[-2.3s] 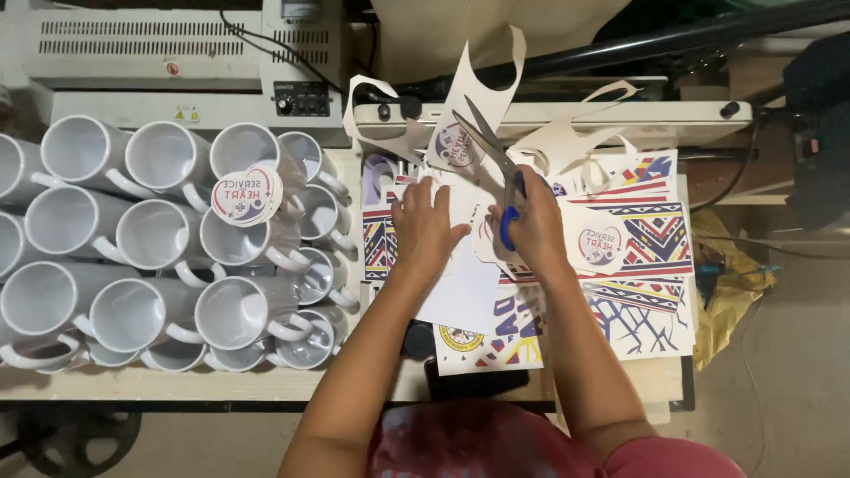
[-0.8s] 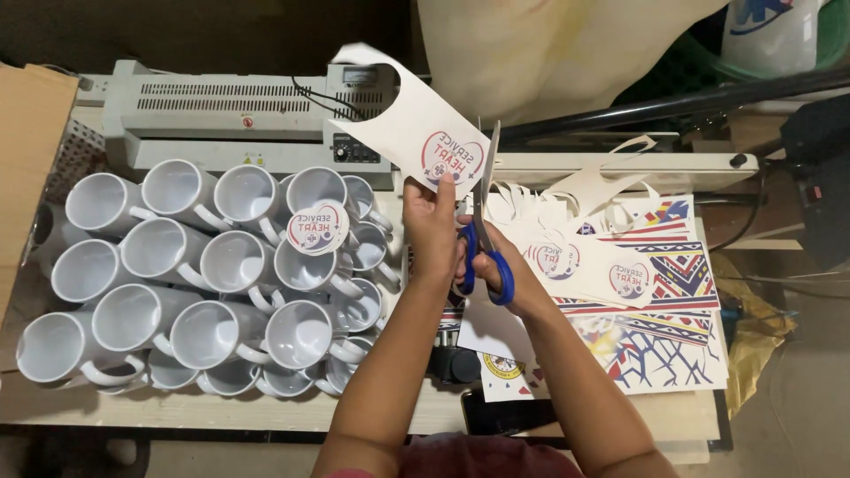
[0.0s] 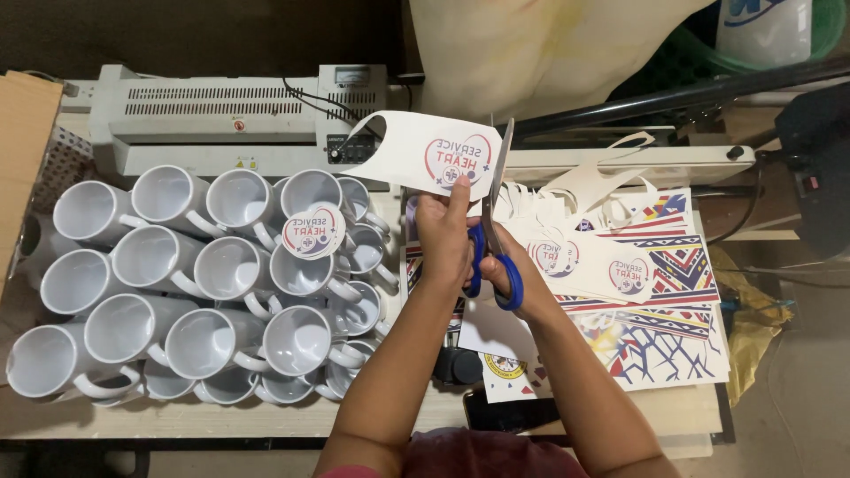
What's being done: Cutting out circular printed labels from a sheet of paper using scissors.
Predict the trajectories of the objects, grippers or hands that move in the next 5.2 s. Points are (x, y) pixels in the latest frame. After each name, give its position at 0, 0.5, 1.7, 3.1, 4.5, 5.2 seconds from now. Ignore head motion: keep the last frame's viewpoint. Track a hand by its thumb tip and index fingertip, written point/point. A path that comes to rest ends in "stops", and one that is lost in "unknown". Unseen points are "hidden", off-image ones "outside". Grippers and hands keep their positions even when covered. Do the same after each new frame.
blue-handled scissors: (489, 228) (486, 231) (505, 246) (512, 251) (515, 244) (518, 240)
paper with one heart label: (449, 157) (446, 158) (450, 159) (478, 177) (479, 200) (476, 207)
left hand: (463, 180)/(463, 174) (459, 180)/(461, 172) (448, 176)/(443, 169) (461, 184)/(466, 177) (465, 198)/(467, 190) (467, 189)/(468, 177)
right hand: (486, 265)/(464, 225) (472, 264)/(469, 229) (485, 279)/(487, 243) (514, 298)/(492, 251) (511, 292)/(496, 246) (530, 290)/(500, 241)

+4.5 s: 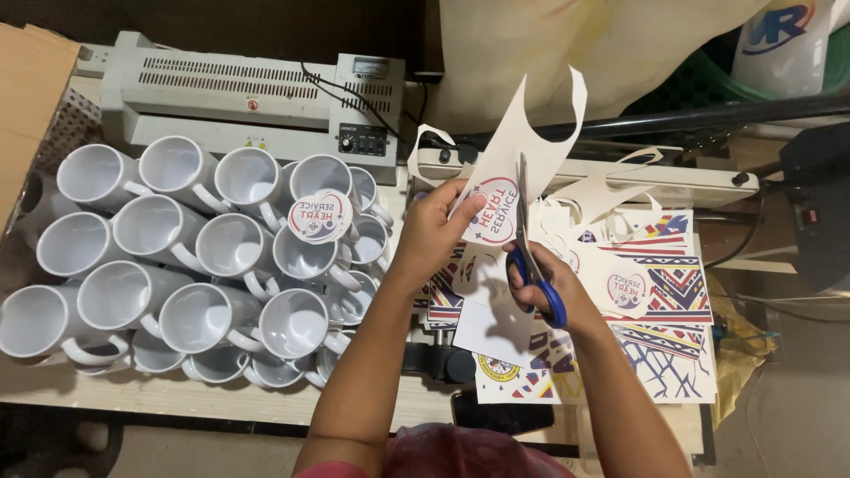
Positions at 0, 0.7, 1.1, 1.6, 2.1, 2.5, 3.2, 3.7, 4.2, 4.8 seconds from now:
paper with one heart label: (497, 202) (494, 209) (485, 208) (472, 208) (477, 177) (488, 184) (481, 178) (495, 188) (492, 190) (493, 202)
left hand: (482, 199)/(484, 192) (485, 190)/(486, 180) (484, 185)/(484, 175) (479, 181)/(477, 170) (489, 188)/(495, 188) (500, 199)/(505, 204) (488, 191)/(492, 193) (496, 200)/(500, 202) (491, 199)/(499, 199) (489, 205)/(492, 209)
right hand: (520, 296)/(505, 251) (538, 296)/(509, 246) (534, 299)/(518, 251) (528, 308)/(517, 260) (507, 295)/(500, 256) (526, 293)/(501, 245) (506, 291)/(502, 251) (523, 292)/(508, 247) (515, 295)/(514, 253) (528, 300)/(511, 255)

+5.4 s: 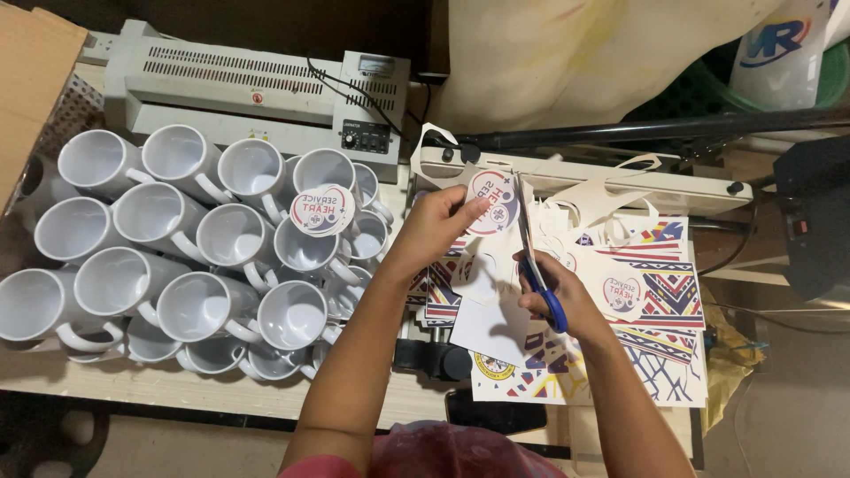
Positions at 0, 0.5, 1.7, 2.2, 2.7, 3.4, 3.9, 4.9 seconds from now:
blue-handled scissors: (529, 255) (528, 252) (524, 252) (518, 251) (510, 257) (353, 153) (346, 153) (552, 212)
paper with one heart label: (490, 202) (495, 212) (491, 208) (484, 206) (467, 206) (331, 201) (331, 202) (315, 201)
left hand: (486, 205)/(483, 215) (488, 208)/(476, 222) (484, 198)/(483, 206) (478, 193)/(477, 196) (453, 193)/(452, 187) (317, 185)/(321, 178) (339, 224)/(318, 175) (449, 245)/(449, 215)
right hand: (515, 304)/(514, 260) (532, 310)/(510, 261) (519, 302)/(509, 258) (508, 304)/(504, 261) (498, 303)/(495, 268) (336, 193)/(356, 154) (333, 193)/(350, 159) (528, 237)/(548, 211)

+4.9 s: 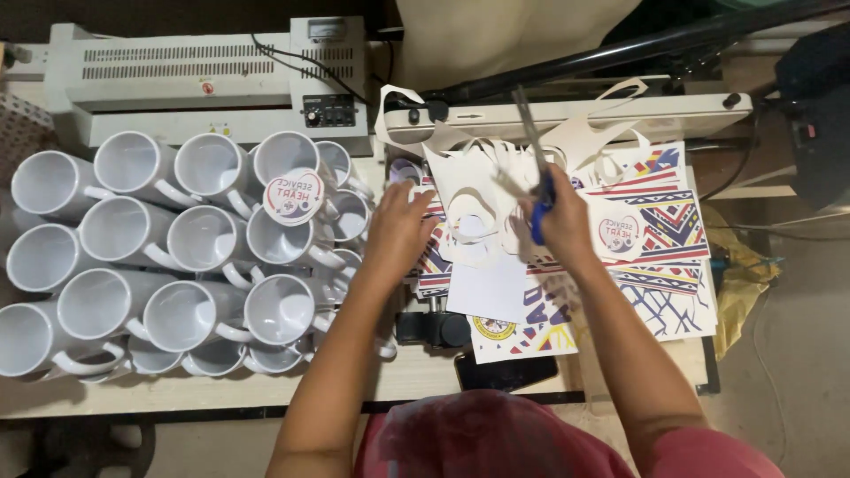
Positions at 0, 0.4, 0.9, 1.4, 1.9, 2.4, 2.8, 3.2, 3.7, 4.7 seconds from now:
blue-handled scissors: (541, 170) (579, 211) (585, 212) (585, 171) (601, 166) (604, 212) (606, 215) (618, 193) (607, 191) (632, 199)
paper strip with two heart labels: hidden hidden hidden hidden hidden hidden (559, 217) (560, 214) (557, 214) (588, 197)
white paper offcut with curved notches: (471, 179) (474, 173) (516, 144) (464, 142) (482, 156) (500, 142) (500, 161) stops
left hand: (437, 223)/(432, 191) (468, 222)/(466, 190) (516, 185)/(525, 144) (466, 191)/(457, 171) (458, 151)/(457, 142) (502, 158)/(498, 125) (543, 224)/(550, 191) (536, 220)/(529, 196) (535, 221)/(519, 202) (570, 201)/(578, 180)
right hand: (518, 201)/(536, 169) (561, 248)/(587, 195) (573, 247)/(589, 201) (558, 201)/(586, 169) (579, 198)/(602, 167) (591, 248)/(608, 201) (596, 243)/(609, 201) (588, 228)/(619, 189) (582, 223)/(608, 193) (598, 217)/(620, 190)

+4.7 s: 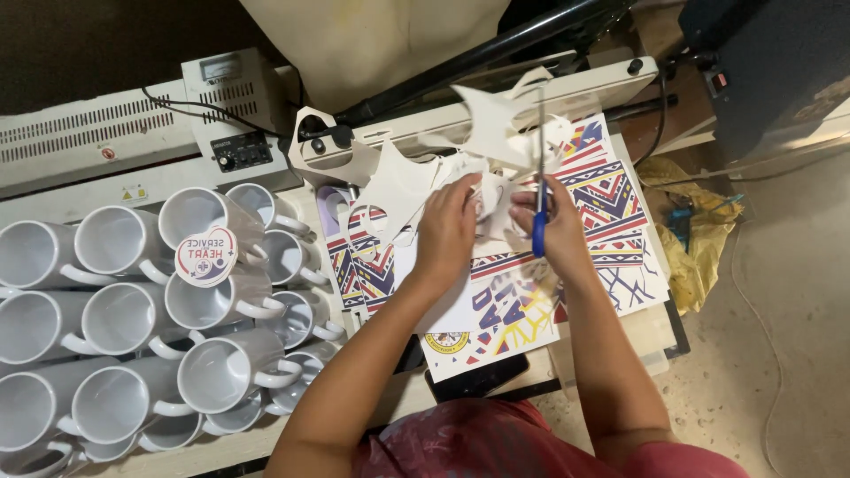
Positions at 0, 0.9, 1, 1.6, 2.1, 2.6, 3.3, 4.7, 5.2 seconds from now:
blue-handled scissors: (541, 186) (488, 203) (482, 203) (414, 262) (408, 264) (411, 269) (416, 263) (471, 179) (453, 186)
paper strip with two heart labels: (489, 197) (379, 187) (373, 173) (386, 145) (371, 152) (355, 120) (408, 123) (425, 124) (363, 104)
left hand: (472, 204)/(475, 181) (336, 196)/(333, 174) (324, 201)/(321, 183) (337, 205)/(324, 189) (338, 205)/(322, 184) (337, 196)/(341, 187) (377, 159)/(392, 156) (355, 196)/(353, 185) (334, 193)/(341, 194)
right hand: (510, 212)/(530, 179) (500, 215)/(471, 201) (500, 202)/(463, 200) (428, 313)/(394, 249) (438, 294)/(387, 256) (468, 298)/(389, 267) (495, 279)/(390, 270) (438, 207)/(447, 159) (428, 223)/(435, 175)

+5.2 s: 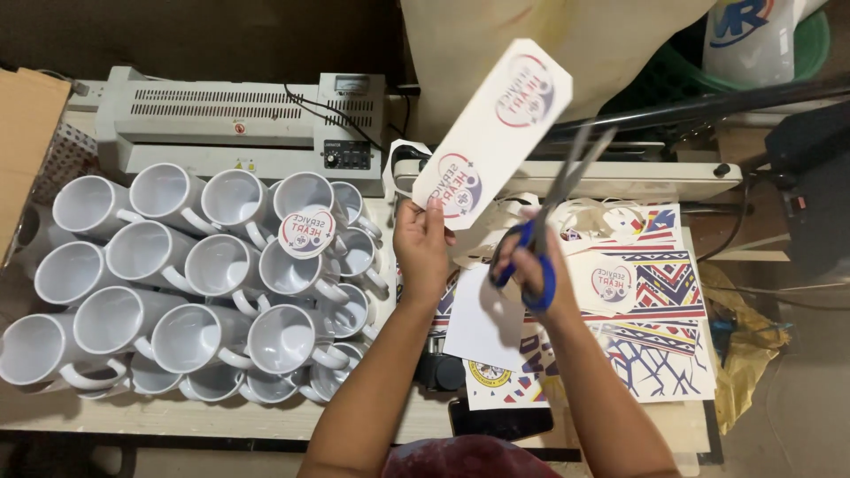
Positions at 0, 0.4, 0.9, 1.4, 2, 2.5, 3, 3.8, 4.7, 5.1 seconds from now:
blue-handled scissors: (545, 223) (486, 265) (487, 260) (490, 261) (499, 258) (500, 262) (509, 255) (511, 263) (514, 273) (519, 281)
paper strip with two heart labels: (489, 135) (498, 129) (506, 130) (511, 139) (520, 157) (518, 172) (490, 198) (475, 219) (466, 229) (457, 235)
left hand: (439, 202)/(443, 204) (445, 211)/(449, 216) (452, 214)/(452, 213) (451, 212)/(457, 208) (452, 209)/(462, 206) (445, 203)/(455, 206) (453, 204)/(460, 200) (452, 205)/(458, 205) (457, 207)/(460, 202) (455, 206)/(455, 199)
right hand: (516, 248)/(527, 211) (493, 319)/(461, 254) (478, 304)/(468, 261) (470, 303)/(474, 262) (484, 296)/(484, 257) (478, 305)/(483, 262) (498, 297)/(491, 253) (505, 307)/(495, 264) (516, 322)/(501, 277) (516, 333)/(510, 286)

